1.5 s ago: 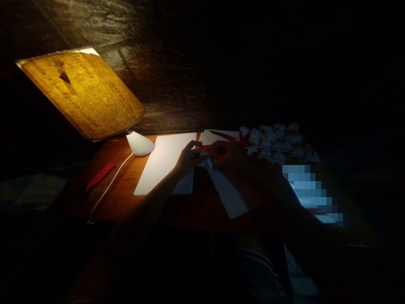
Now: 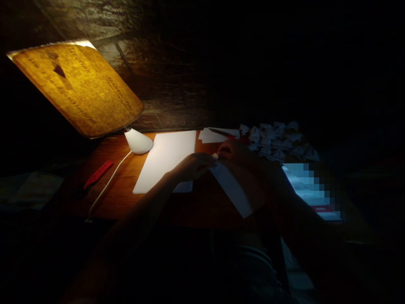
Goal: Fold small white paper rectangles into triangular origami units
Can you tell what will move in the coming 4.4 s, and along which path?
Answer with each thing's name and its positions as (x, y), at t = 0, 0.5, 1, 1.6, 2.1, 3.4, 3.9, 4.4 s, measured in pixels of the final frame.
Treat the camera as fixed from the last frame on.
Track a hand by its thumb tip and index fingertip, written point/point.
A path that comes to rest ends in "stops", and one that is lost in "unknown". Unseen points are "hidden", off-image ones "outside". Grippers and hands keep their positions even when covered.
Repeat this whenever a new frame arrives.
right hand: (218, 154)/(216, 155) (217, 152)/(218, 154) (216, 153)/(217, 154) (216, 153)/(219, 155) (216, 154)/(219, 155) (217, 153)/(214, 150) (218, 156)/(213, 147) (216, 156)/(213, 147)

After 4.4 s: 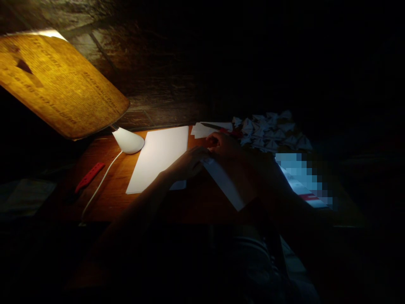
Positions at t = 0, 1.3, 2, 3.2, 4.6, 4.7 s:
left hand: (202, 164)/(213, 160) (202, 162)/(211, 159) (204, 162)/(210, 161) (202, 163)/(207, 153) (197, 157)/(201, 156) (197, 156)/(202, 155)
right hand: (210, 151)/(206, 142) (209, 152)/(207, 142) (208, 152)/(206, 142) (207, 154)/(206, 149) (205, 161)/(206, 162) (206, 161)/(206, 162)

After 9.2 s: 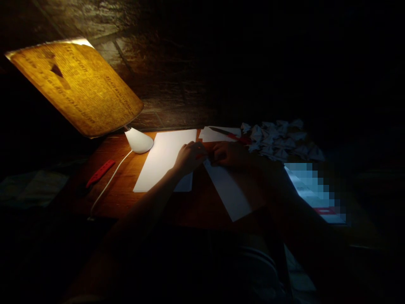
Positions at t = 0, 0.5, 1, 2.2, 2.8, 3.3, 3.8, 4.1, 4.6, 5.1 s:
small folded white paper: (207, 161) (208, 162) (207, 163) (207, 162) (206, 163) (207, 163) (207, 163) (208, 159) (208, 156) (205, 152)
left hand: (205, 156)/(207, 156) (204, 157)/(206, 158) (206, 157)/(206, 157) (195, 160)/(207, 160) (196, 159)/(207, 160) (195, 160)/(207, 161) (200, 161)/(207, 161) (206, 160)/(208, 154) (205, 156)/(203, 152) (208, 153)/(199, 159)
right hand: (212, 165)/(215, 166) (213, 165)/(208, 162) (211, 165)/(211, 166) (212, 165)/(211, 166) (211, 165)/(210, 166) (211, 164)/(211, 166) (212, 165)/(212, 166) (212, 164)/(209, 157) (209, 163)/(213, 158) (202, 160)/(205, 161)

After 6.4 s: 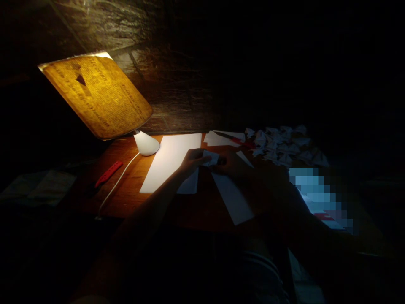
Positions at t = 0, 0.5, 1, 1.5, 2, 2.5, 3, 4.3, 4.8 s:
right hand: (207, 169)/(216, 170) (207, 165)/(211, 162) (210, 155)/(218, 157) (210, 154)/(218, 156) (210, 156)/(217, 158) (209, 156)/(216, 159) (208, 157)/(219, 162) (212, 153)/(221, 160) (213, 151)/(222, 159)

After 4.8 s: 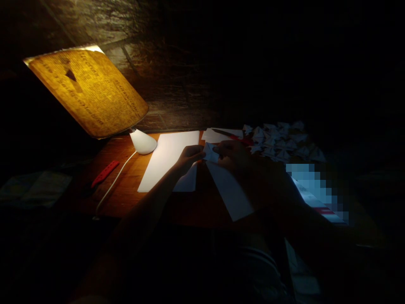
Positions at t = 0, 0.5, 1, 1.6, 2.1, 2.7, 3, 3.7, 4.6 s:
small folded white paper: (211, 153) (211, 153) (207, 155) (211, 159) stops
left hand: (207, 153)/(203, 158) (210, 155)/(202, 160) (211, 156)/(201, 147) (212, 160)/(214, 157) (211, 161)/(218, 160) stops
right hand: (211, 148)/(220, 156) (211, 148)/(220, 156) (207, 150)/(215, 157) (217, 150)/(219, 154) (220, 155)/(219, 156) stops

